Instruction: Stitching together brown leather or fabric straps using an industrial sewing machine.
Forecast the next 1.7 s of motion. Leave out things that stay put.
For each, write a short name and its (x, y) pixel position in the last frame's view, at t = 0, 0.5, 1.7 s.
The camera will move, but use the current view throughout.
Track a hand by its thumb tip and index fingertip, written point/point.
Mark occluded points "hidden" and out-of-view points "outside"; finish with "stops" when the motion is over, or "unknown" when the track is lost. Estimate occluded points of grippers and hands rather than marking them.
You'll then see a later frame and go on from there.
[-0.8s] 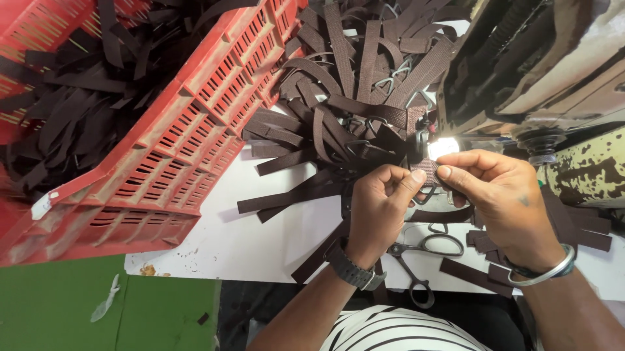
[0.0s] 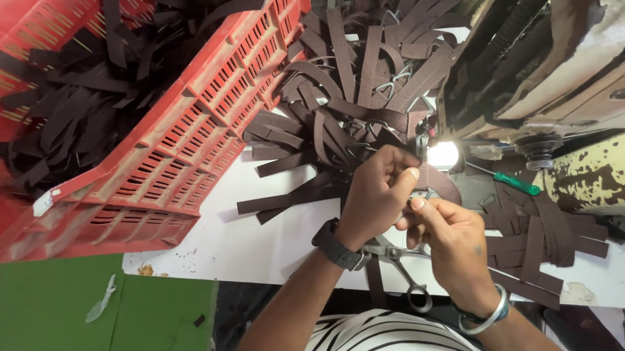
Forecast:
brown webbing strap: (433, 180) (436, 167) (418, 159)
triangular metal ring: (422, 195) (424, 178) (446, 154)
left hand: (410, 176)/(416, 168) (405, 159)/(411, 143) (413, 172)/(409, 153)
right hand: (418, 202)/(407, 217) (420, 185)/(408, 194) (447, 168)/(452, 152)

